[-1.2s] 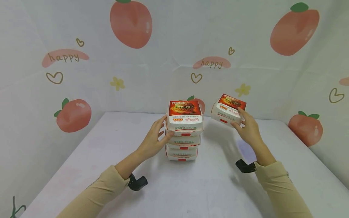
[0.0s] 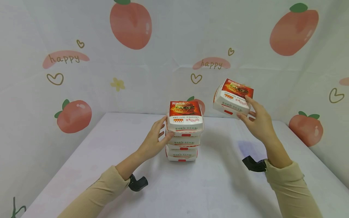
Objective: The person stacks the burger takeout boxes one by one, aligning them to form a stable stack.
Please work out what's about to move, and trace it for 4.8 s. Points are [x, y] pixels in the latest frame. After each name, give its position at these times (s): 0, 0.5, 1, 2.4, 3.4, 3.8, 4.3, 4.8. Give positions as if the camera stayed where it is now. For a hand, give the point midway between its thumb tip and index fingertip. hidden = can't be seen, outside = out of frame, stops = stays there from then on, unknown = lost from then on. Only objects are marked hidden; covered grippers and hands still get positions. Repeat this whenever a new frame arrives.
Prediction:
red and white burger box: [233, 98] [229, 94] [221, 93] [196, 97] [189, 99] stops
right hand: [241, 105] [238, 101] [230, 100] [206, 103] [199, 104] stops

